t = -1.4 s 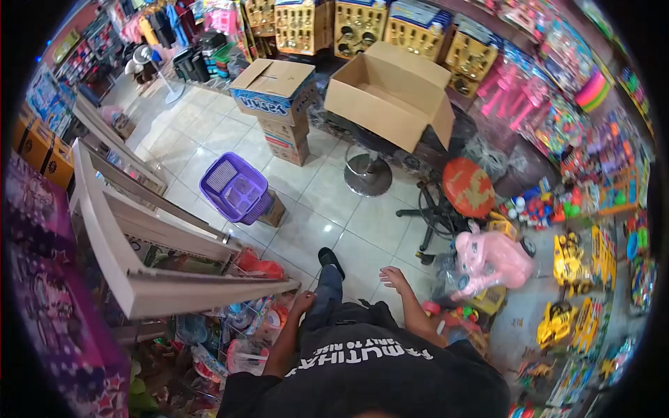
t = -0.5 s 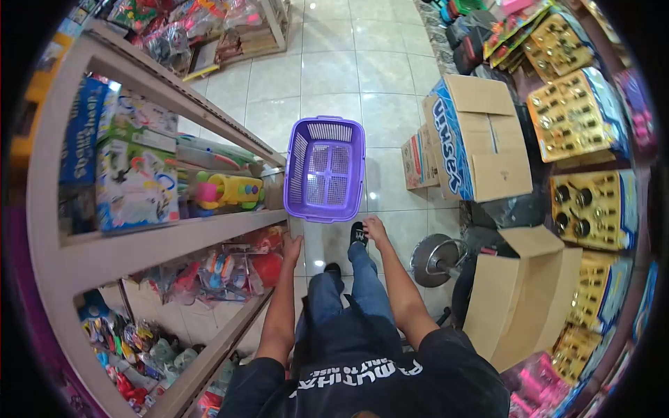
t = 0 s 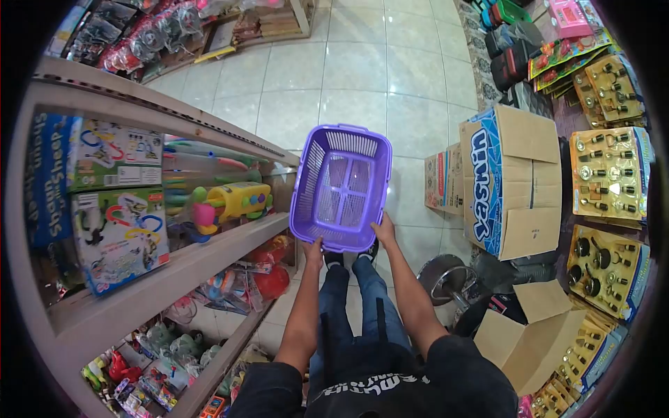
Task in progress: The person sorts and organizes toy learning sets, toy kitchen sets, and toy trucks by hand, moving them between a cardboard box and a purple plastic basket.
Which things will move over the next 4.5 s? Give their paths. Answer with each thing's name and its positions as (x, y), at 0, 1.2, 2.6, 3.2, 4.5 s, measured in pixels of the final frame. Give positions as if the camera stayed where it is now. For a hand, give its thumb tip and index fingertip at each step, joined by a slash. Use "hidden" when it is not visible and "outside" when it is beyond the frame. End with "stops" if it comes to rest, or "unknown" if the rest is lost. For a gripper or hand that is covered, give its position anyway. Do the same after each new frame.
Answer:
purple plastic basket: (341, 189) outside outside outside outside
empty plain cardboard box: (531, 336) (531, 336) (531, 336) (531, 336) (501, 353)
left hand: (323, 238)/(311, 232) outside outside/(452, 411) (382, 378)/(379, 368) (512, 339)/(515, 326)
right hand: (371, 223)/(377, 211) outside outside (379, 409)/(375, 405) (464, 413)/(474, 412)

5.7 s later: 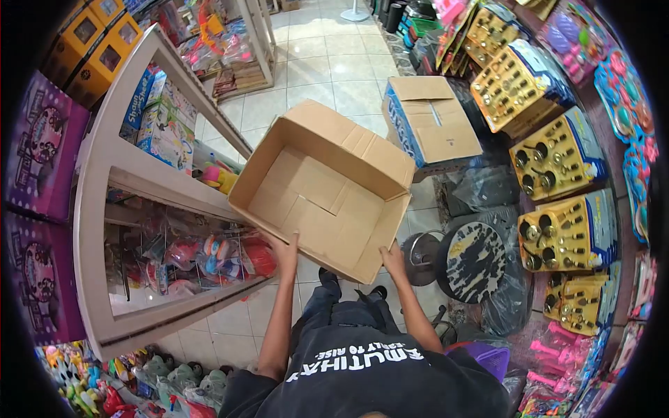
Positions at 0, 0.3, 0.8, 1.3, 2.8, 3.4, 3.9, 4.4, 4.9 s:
empty plain cardboard box: (324, 194) (323, 175) (319, 164) (314, 171) (322, 159) stops
cardboard box with blue Yaswin print: (430, 121) (430, 121) (430, 121) (430, 121) (428, 125) (425, 128) (452, 142) (499, 208) (499, 270)
left hand: (294, 232)/(255, 229) (318, 233)/(293, 218) (300, 207)/(290, 194) (296, 209)/(287, 198) (415, 115)/(400, 112) (406, 122)/(402, 124) (437, 115)/(433, 118) (497, 171)/(494, 174) (506, 245)/(501, 240)
right hand: (382, 247)/(387, 240) (353, 230)/(362, 220) (351, 180)/(374, 176) (351, 199)/(360, 188) (466, 125)/(469, 122) (465, 127)/(463, 121) (485, 156)/(488, 155) (517, 233)/(524, 239) (514, 301)/(515, 300)

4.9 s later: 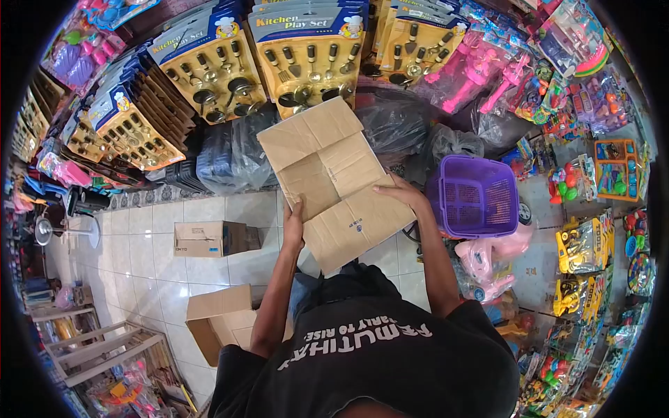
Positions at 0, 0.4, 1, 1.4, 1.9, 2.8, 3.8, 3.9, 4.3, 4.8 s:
cardboard box with blue Yaswin print: (336, 185) (328, 178) (332, 175) (329, 174) (324, 175) (331, 174) (332, 174) (333, 172) (332, 175) (332, 192)
left hand: (299, 198)/(296, 192) (313, 216)/(294, 211) (280, 212)/(252, 205) (312, 223)/(269, 206) (246, 218)/(251, 202) (259, 215)/(262, 216) (270, 210)/(254, 202) (272, 214)/(254, 203) (271, 219)/(253, 205) (245, 235)/(258, 229)
right hand: (375, 190)/(379, 170) (375, 172)/(372, 151) (394, 177)/(409, 156) (387, 174)/(398, 155) (364, 207)/(373, 175) (400, 191)/(410, 162) (399, 179)/(405, 169) (405, 174)/(416, 160) (365, 184)/(370, 168) (395, 223)/(401, 219)

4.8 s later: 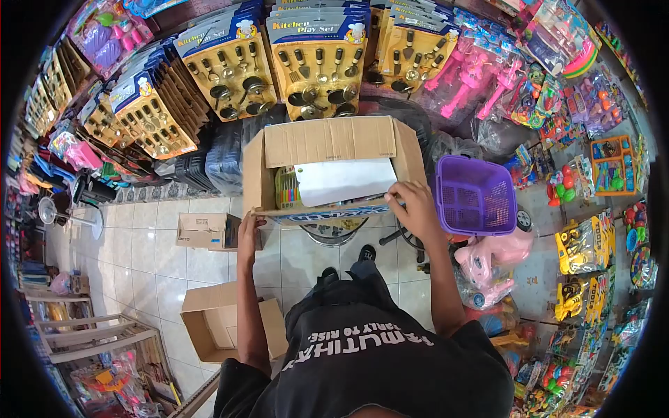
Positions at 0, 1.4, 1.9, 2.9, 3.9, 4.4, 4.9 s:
cardboard box with blue Yaswin print: (332, 176) (332, 165) (337, 144) (332, 142) (338, 152) stops
green apple abacus pack: (345, 182) (345, 182) (345, 182) (345, 182) (344, 142) (295, 137) (285, 144)
left hand: (249, 211)/(261, 210) (293, 177)/(294, 152) (285, 138)/(291, 129) (306, 129)/(298, 114) (291, 139)/(286, 135) (315, 157)/(303, 137) (252, 156)/(261, 152)
right hand: (389, 198)/(395, 196) (369, 210)/(372, 201) (361, 142)/(360, 131) (349, 119)/(350, 107) (366, 125)/(370, 121) (328, 158)/(326, 140) (341, 160)/(344, 155)

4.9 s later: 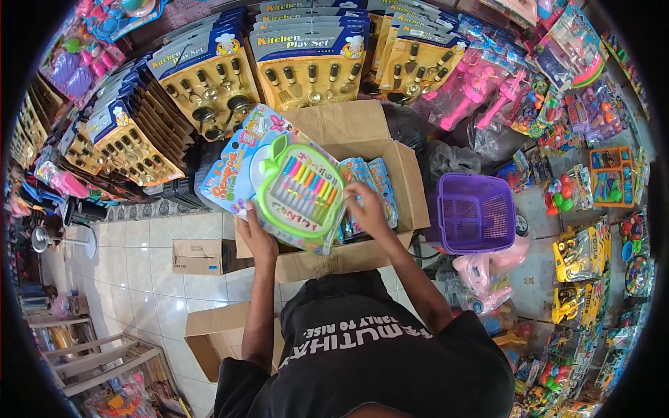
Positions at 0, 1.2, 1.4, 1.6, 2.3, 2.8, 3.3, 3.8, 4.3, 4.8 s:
green apple abacus pack: (280, 182) (247, 184) (259, 187) (280, 185) (329, 194) (301, 178) (296, 193) (273, 197) (259, 197) (246, 183)
white-backed toy pack: (355, 183) (363, 184) (360, 175) (372, 179) (365, 148) (313, 155) (301, 173) (275, 204) (257, 195) (248, 169)
green apple abacus pack: hidden (365, 198) (365, 198) (365, 198) (365, 198) (365, 198) (365, 198) (350, 194) (382, 172) (382, 188)
left hand: (247, 205)/(255, 197) (195, 198)/(206, 189) (209, 190)/(220, 182) (229, 181)/(244, 174) (284, 165)/(295, 166) (260, 168)/(267, 164) (269, 189)/(266, 178) (246, 204)/(245, 196) (234, 209)/(231, 201) (230, 199)/(221, 191)
right hand: (344, 200)/(346, 193) (407, 173)/(401, 163) (406, 163)/(400, 158) (401, 159)/(397, 156) (374, 130)/(363, 127) (363, 161)/(341, 157) (331, 169)/(329, 160) (366, 198)/(372, 190) (404, 171)/(403, 159) (441, 163)/(436, 152)

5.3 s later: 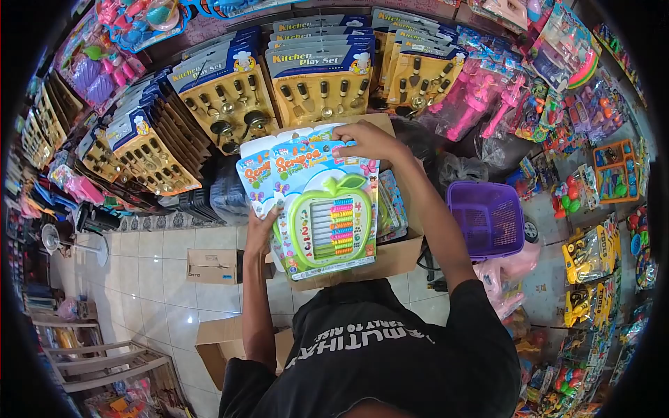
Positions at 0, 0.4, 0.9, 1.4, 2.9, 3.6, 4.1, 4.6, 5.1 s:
green apple abacus pack: (256, 186) (256, 181) hidden hidden (449, 160) (492, 202) (487, 228) (455, 235) (485, 224)
white-backed toy pack: (256, 148) (268, 147) hidden hidden hidden (474, 162) (460, 143) (462, 155) (480, 166)
green apple abacus pack: (324, 206) (317, 209) (325, 192) (408, 202) (467, 230) (480, 216) (490, 204) hidden hidden
left hand: (276, 208)/(274, 199) (288, 208)/(286, 197) (280, 191)/(283, 186) (353, 171)/(370, 174) (430, 138)/(421, 139) (471, 159)/(466, 164) (452, 131)/(438, 133) (454, 143)/(437, 146) (472, 152)/(456, 156)
right hand: (338, 154)/(340, 144) (325, 159)/(329, 145) (361, 185)/(382, 157) (432, 224)/(450, 200) (461, 232)/(466, 232) (508, 214)/(507, 211) (496, 238)/(501, 238) (455, 242)/(461, 248) (490, 226)/(486, 229)

